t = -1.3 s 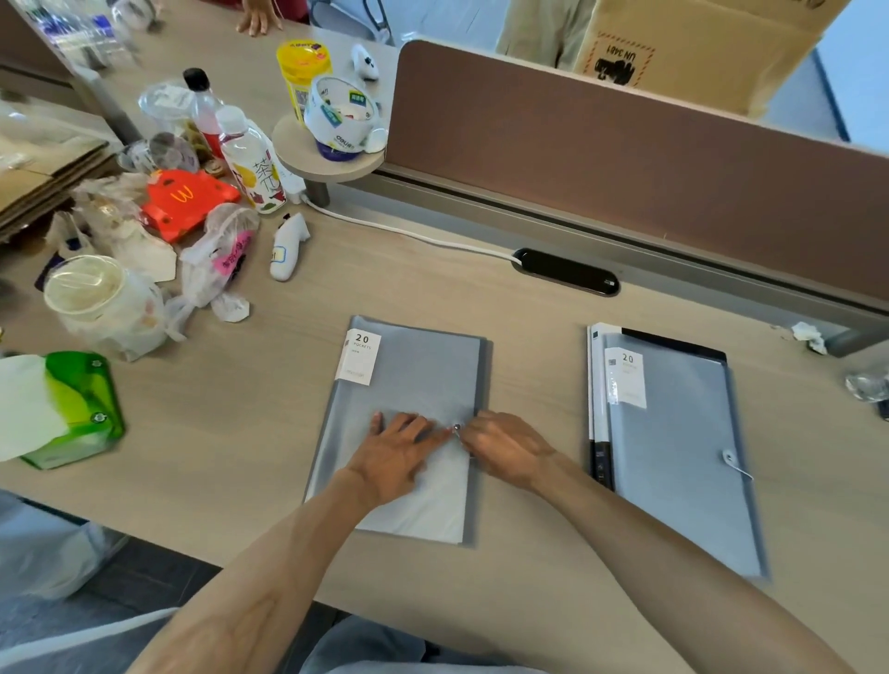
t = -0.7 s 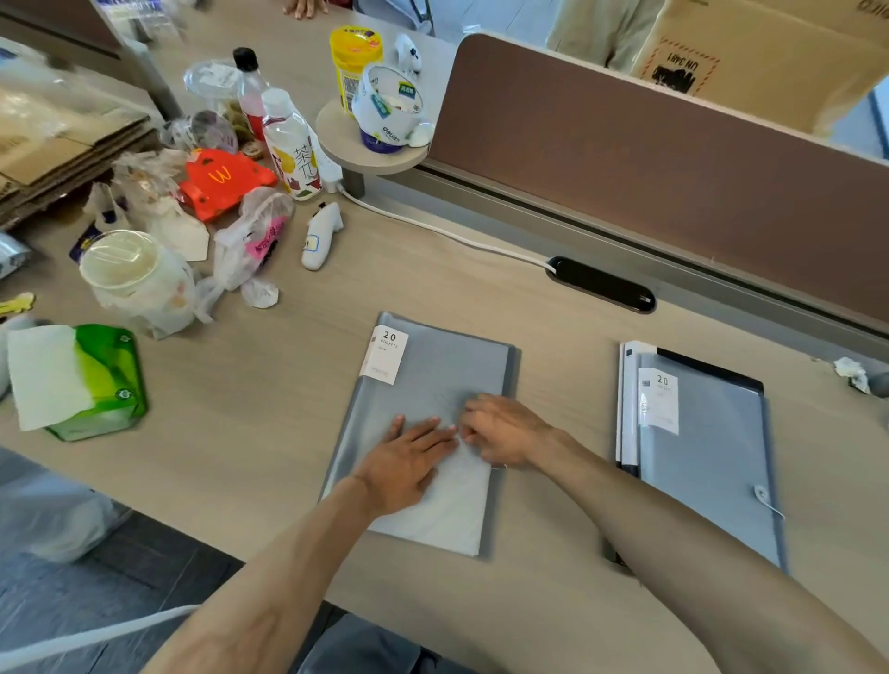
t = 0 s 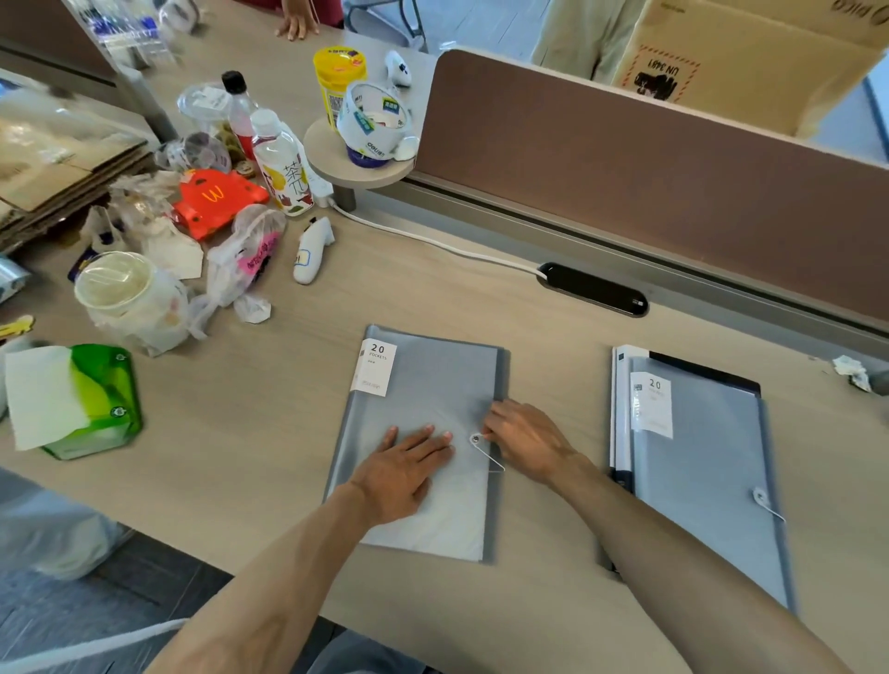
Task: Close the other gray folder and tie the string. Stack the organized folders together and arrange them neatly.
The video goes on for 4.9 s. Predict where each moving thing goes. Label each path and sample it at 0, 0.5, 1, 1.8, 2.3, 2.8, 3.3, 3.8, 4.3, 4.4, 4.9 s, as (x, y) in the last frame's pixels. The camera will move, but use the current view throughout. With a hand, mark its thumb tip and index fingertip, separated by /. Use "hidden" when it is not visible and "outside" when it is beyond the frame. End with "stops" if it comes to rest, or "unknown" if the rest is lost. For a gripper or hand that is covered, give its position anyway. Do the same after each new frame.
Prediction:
gray folder with string clasp: (421, 442) (420, 441) (421, 443) (421, 449) (469, 431) (665, 458) (717, 496) (734, 500) (779, 493) (803, 477) outside
stack of gray and black folders: (699, 470) (699, 470) (699, 470) (699, 470) (699, 470) (699, 470) (699, 470) (690, 480) (761, 474) (783, 456) outside
left hand: (422, 489)/(444, 462) (426, 480)/(449, 447) (424, 478)/(450, 443) (382, 432)/(366, 406) (428, 405)/(433, 401) (626, 414)/(609, 400) (683, 477)/(639, 450) (711, 475)/(613, 424) (773, 468)/(733, 446) (797, 457)/(752, 423) outside/(846, 351)
right hand: (496, 436)/(495, 437) (498, 452)/(494, 455) (487, 444)/(487, 445) (513, 462)/(501, 439) (559, 435)/(544, 450) (769, 485)/(758, 484) (778, 512)/(773, 518) (800, 508)/(797, 513) (844, 482)/(838, 508) (871, 466)/(844, 467) outside

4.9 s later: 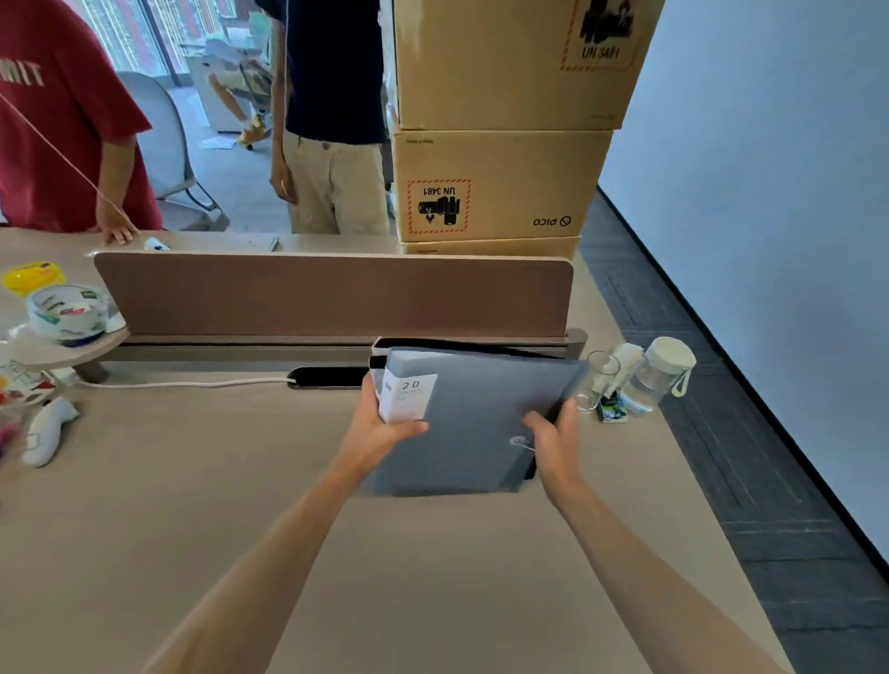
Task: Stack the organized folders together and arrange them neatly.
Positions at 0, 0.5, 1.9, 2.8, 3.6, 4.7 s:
gray folder with string clasp: (465, 424) (463, 442) (500, 454) (525, 450) stops
stack of gray and black folders: (465, 410) (466, 422) (503, 451) (525, 450) stops
left hand: (426, 431)/(400, 378) (430, 420)/(399, 365) (470, 474)/(439, 443) (505, 448)/(467, 435) (508, 445)/(471, 439) (470, 426)/(460, 418)
right hand: (525, 418)/(538, 392) (531, 422)/(537, 392) (557, 466)/(568, 445) (568, 453)/(579, 455) (570, 448)/(580, 448) (575, 460)/(574, 441)

